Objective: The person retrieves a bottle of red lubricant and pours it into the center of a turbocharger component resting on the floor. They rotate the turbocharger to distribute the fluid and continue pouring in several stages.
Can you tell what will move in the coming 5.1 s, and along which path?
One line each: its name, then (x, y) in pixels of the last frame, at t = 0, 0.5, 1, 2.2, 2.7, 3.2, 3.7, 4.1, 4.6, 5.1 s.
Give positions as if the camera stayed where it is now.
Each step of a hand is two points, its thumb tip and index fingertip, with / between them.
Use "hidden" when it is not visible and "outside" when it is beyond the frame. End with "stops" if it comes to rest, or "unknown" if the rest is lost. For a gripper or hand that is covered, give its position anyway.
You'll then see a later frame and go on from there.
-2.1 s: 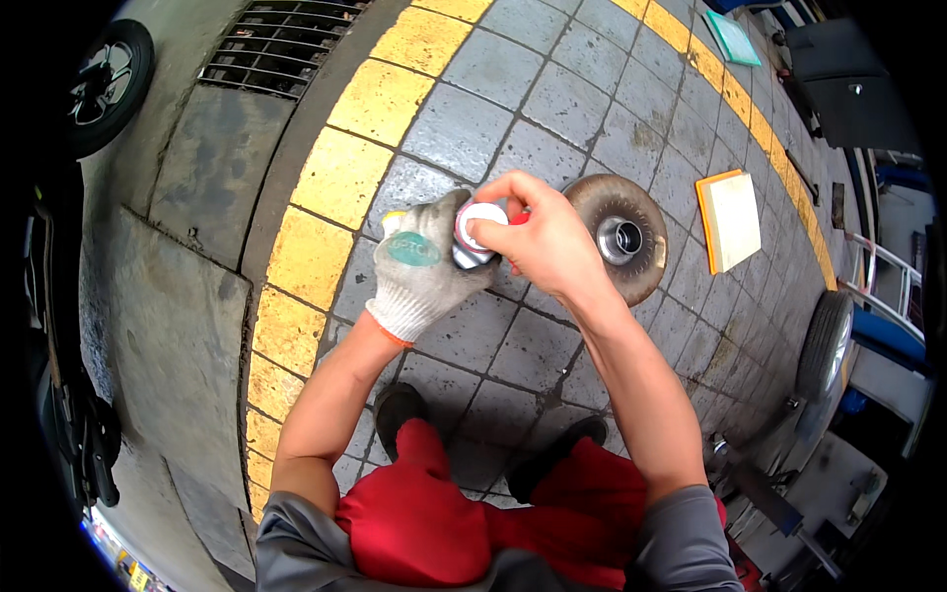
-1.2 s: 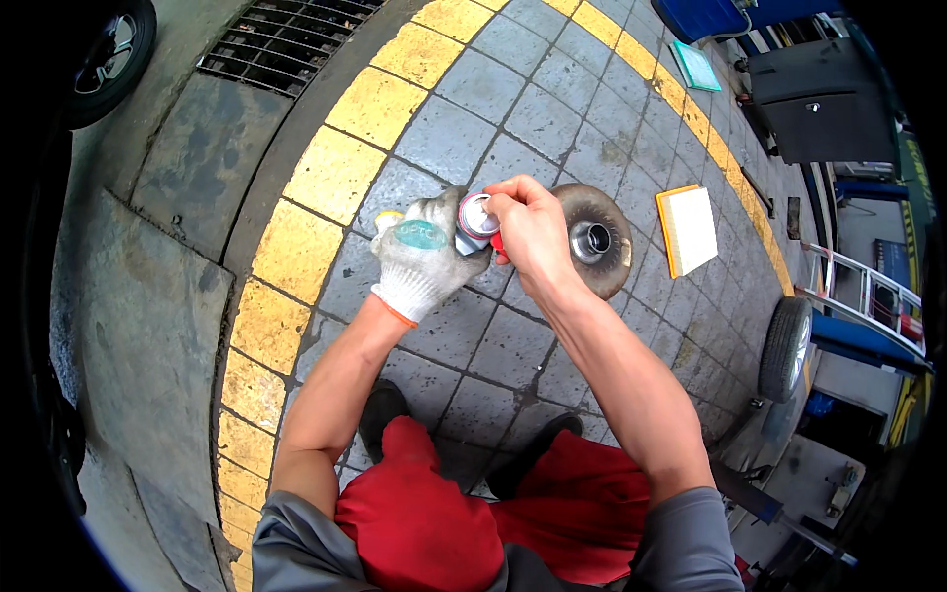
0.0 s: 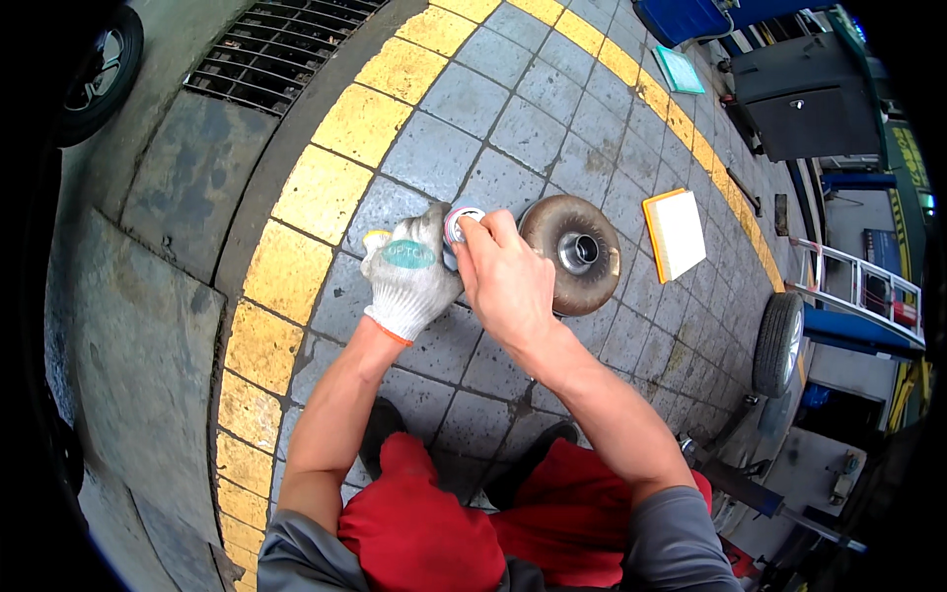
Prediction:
grey plastic lubricant bottle: (453, 247) (450, 249) (451, 251) (455, 251) (449, 251) (454, 249) (450, 282) (524, 314) (660, 314) (655, 318)
red bottle cap with white liner: hidden hidden hidden (508, 270) (550, 201) (515, 180) (468, 213) stops
white foil bottle seal: (462, 223) (457, 225) (456, 230) (490, 239) (543, 150) (517, 146) (453, 66) stops
left hand: (458, 250)/(441, 208) (457, 254)/(442, 211) (470, 266)/(448, 212) (473, 265)/(450, 210) (462, 267)/(447, 210) (463, 265)/(449, 212) (457, 299)/(443, 255) (527, 341)/(522, 271) (664, 337)/(665, 282) (584, 289)/(536, 239)
right hand: (460, 249)/(466, 227) (457, 248)/(458, 231) (465, 254)/(471, 247) (520, 232)/(511, 235) (551, 161)/(538, 153) (513, 140)/(498, 151) (472, 195)/(471, 181) (552, 357)/(584, 262) (597, 329)/(694, 301) (630, 337)/(694, 294)

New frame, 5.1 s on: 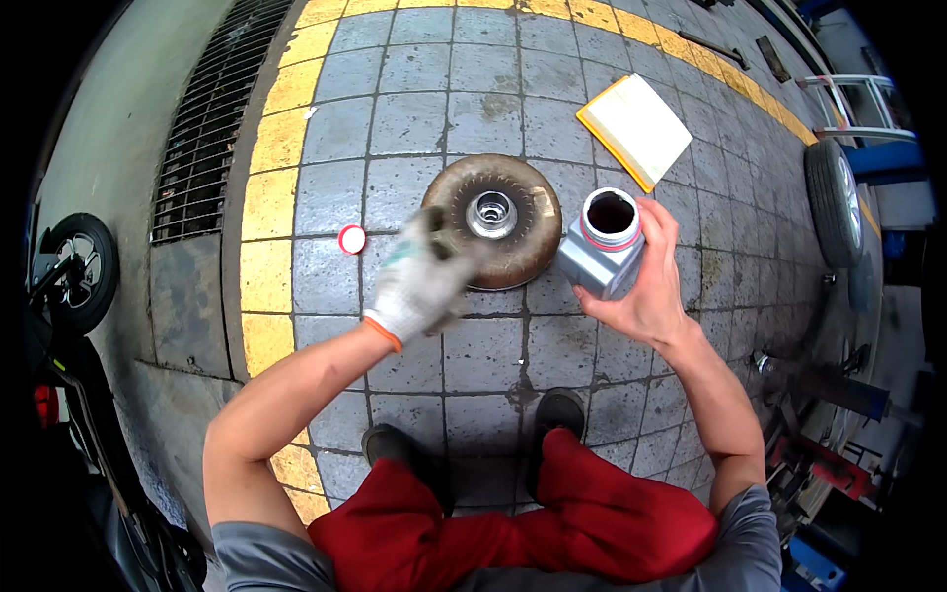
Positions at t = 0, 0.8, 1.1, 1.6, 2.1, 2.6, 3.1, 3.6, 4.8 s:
grey plastic lubricant bottle: (599, 253) (579, 250) (573, 253) (567, 255) (562, 252) (559, 250) (558, 250) (559, 250) hidden
left hand: (493, 257)/(438, 226) (472, 237)/(438, 238) stops
right hand: (585, 288)/(634, 201) (582, 286)/(590, 202) (580, 289)/(582, 205) (577, 291)/(573, 209) stops

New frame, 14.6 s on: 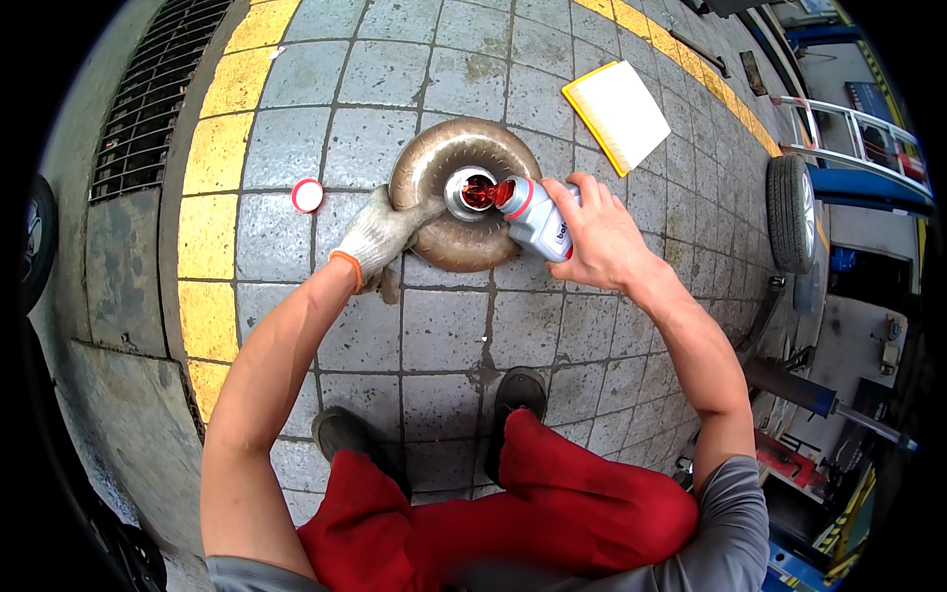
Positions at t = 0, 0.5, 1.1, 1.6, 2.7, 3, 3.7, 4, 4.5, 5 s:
grey plastic lubricant bottle: (537, 219) (538, 216) (558, 198) (598, 193) (602, 216) stops

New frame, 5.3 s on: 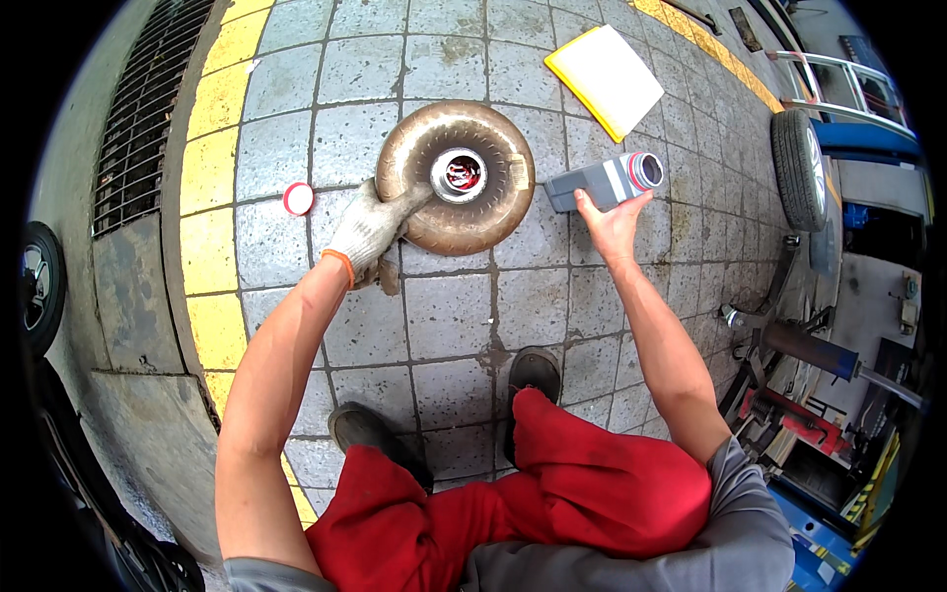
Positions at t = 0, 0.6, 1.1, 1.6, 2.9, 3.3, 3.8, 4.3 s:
left hand: (431, 186)/(400, 192) (429, 185)/(398, 192) (430, 186)/(398, 197) (423, 186)/(391, 191) (426, 189)/(390, 195) (425, 190)/(390, 198) (416, 211)/(363, 201) (473, 291)/(443, 298)

